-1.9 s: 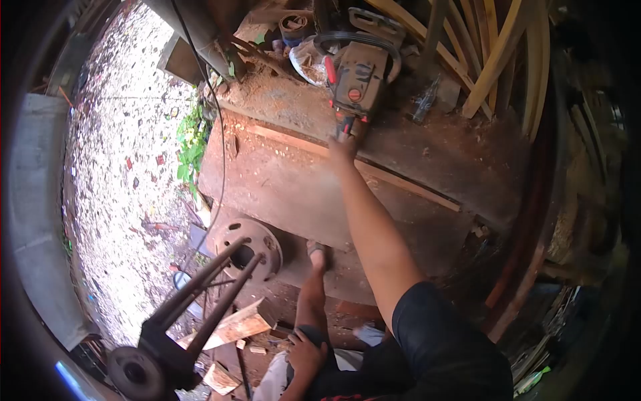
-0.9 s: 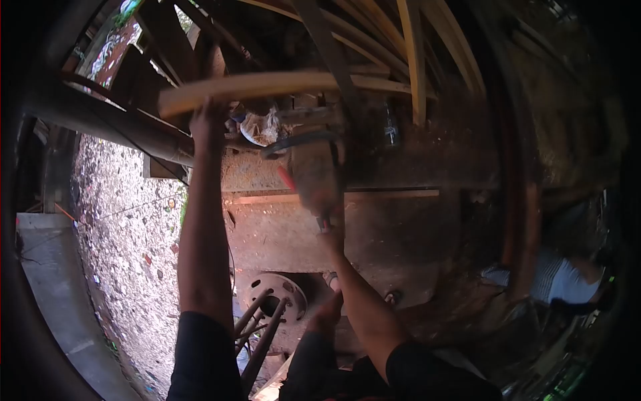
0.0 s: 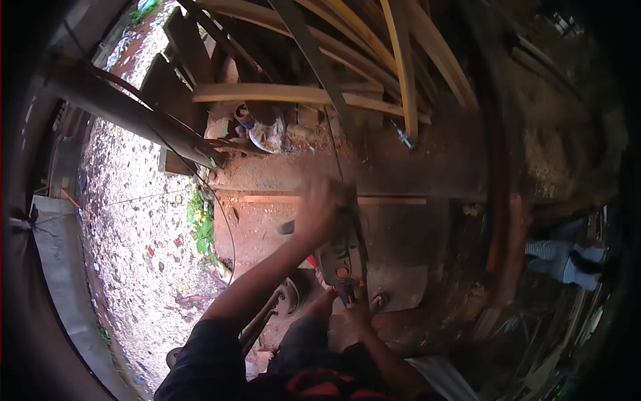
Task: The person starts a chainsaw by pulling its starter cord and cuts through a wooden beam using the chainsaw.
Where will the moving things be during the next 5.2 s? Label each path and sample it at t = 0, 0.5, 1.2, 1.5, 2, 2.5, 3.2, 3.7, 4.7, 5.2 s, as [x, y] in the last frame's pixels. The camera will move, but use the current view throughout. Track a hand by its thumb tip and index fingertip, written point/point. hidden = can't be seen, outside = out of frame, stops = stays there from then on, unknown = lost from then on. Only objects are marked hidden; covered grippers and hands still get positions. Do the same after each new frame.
gray and red chainsaw: [340, 246] [360, 240] [463, 325] [436, 349] [332, 395] [290, 379] [290, 374] [288, 378] [288, 374] [280, 393]
left hand: [339, 205]/[335, 184] [362, 208]/[364, 187] [450, 334]/[445, 333] [405, 361]/[407, 356] outside [274, 380]/[279, 379] [276, 378]/[280, 378] [278, 377]/[281, 378] [278, 382]/[284, 380] [285, 379]/[286, 378]
right hand: [345, 307]/[347, 305] [377, 305]/[380, 302] [521, 308]/[523, 303] [514, 306]/[511, 302] [372, 364]/[367, 357] [305, 366]/[300, 363] [296, 366]/[306, 363] [301, 385]/[301, 379] [309, 377]/[308, 371] outside

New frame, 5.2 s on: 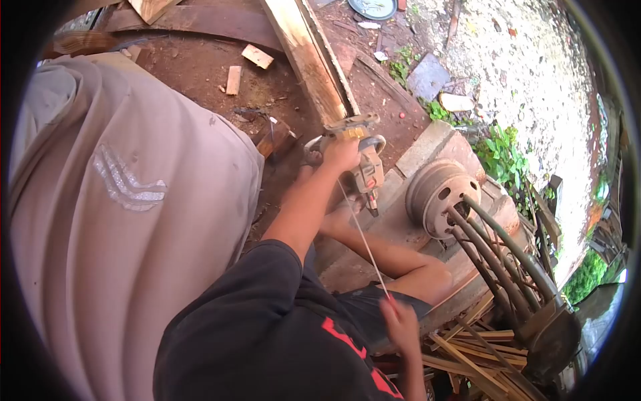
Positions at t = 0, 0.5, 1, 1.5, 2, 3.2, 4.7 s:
left hand: [357, 152]/[352, 148] [356, 155]/[352, 150] [363, 154]/[358, 148] [364, 157]/[358, 152] [364, 154]/[359, 149] [355, 159]/[358, 145] [368, 160]/[361, 153]
right hand: [384, 298]/[384, 312] [371, 288]/[373, 299] [346, 177]/[342, 181] [386, 183]/[389, 183] [369, 192]/[371, 196] [359, 207]/[349, 220] [329, 170]/[332, 168]

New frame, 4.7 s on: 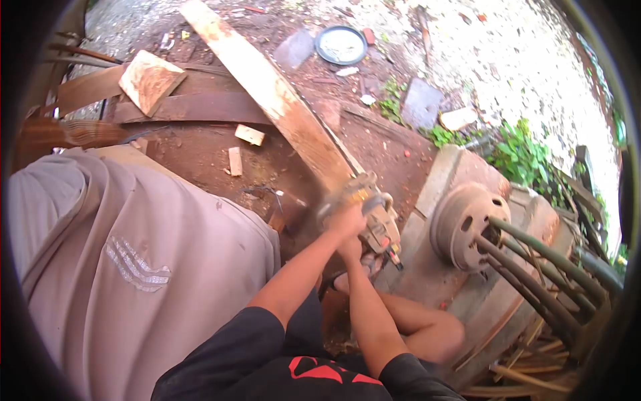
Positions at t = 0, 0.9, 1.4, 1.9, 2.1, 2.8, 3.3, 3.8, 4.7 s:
gray and red chainsaw: [371, 216] [368, 220] [379, 220] [375, 219] [404, 247] [372, 223] [380, 229] [376, 223] [371, 204]
left hand: [366, 217]/[359, 210] [359, 218]/[360, 212] [365, 208]/[361, 203] [360, 213]/[352, 212] [369, 218]/[357, 216] [361, 220]/[356, 211] [364, 220]/[360, 213] [368, 218]/[360, 213] [358, 193]/[353, 189]
right hand: [335, 235]/[340, 231] [332, 235]/[337, 237] [399, 381]/[392, 398] [356, 291]/[353, 297] outside [337, 234]/[336, 238] outside [351, 268]/[354, 271] [393, 259]/[405, 242]

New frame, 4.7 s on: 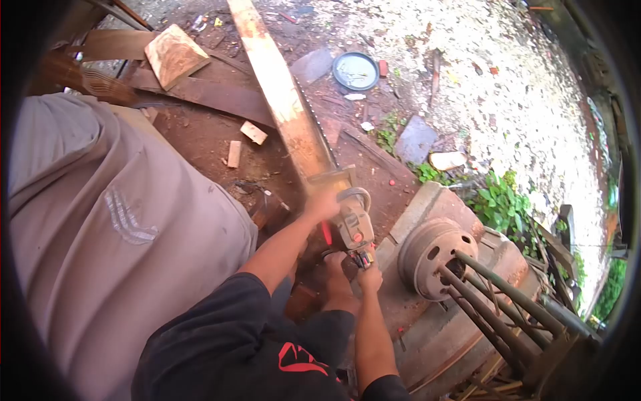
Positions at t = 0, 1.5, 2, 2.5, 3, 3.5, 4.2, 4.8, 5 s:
gray and red chainsaw: [349, 216] [335, 251] [338, 197] [435, 76] [466, 33] [455, 36] [468, 46] [457, 46] [457, 45]
left hand: [339, 203]/[335, 199] [314, 244]/[316, 243] [304, 192]/[300, 195] [424, 59]/[420, 62] [471, 17]/[456, 18] [449, 15]/[436, 22] [459, 20]/[449, 32] [446, 24]/[446, 36] [446, 21]/[446, 35]
right hand: [359, 270]/[373, 257] [392, 289]/[399, 275] [423, 238]/[425, 223] [487, 130]/[481, 115] [506, 66]/[498, 54] [492, 49]/[485, 45] [491, 44]/[491, 51] [482, 43]/[483, 50] [481, 42]/[484, 50]

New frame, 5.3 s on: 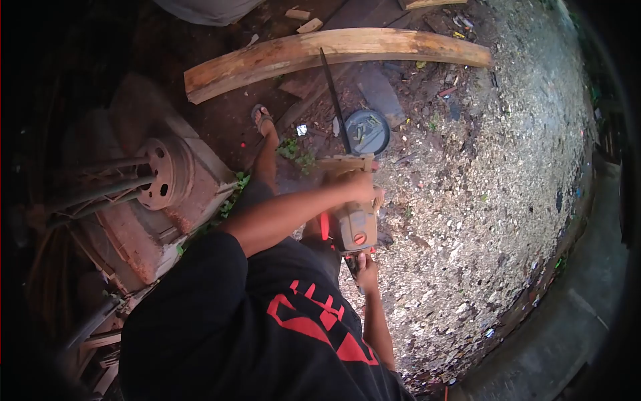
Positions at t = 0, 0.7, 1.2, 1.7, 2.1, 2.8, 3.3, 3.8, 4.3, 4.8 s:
gray and red chainsaw: [353, 208] [354, 210] [353, 214] [354, 213] [352, 211] [353, 221] [352, 214] [360, 215] [353, 214] [352, 209]
left hand: [382, 192]/[364, 188] [381, 194]/[364, 192] [381, 199]/[363, 197] [382, 198]/[363, 195] [382, 197]/[363, 195] [380, 200]/[364, 198] [382, 200]/[359, 194] [393, 205]/[364, 196] [372, 196]/[354, 207] [377, 192]/[358, 191]

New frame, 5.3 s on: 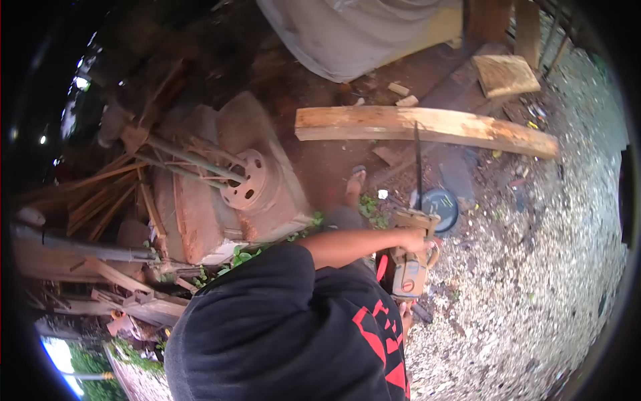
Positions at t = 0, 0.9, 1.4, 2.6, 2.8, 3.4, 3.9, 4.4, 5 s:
left hand: [435, 244]/[416, 245] [435, 244]/[427, 236] [435, 239]/[421, 236] [421, 236]/[414, 235] [422, 235]/[416, 235] [420, 235]/[414, 235] [427, 235]/[414, 235] [427, 234]/[415, 232] [426, 232]/[417, 230]

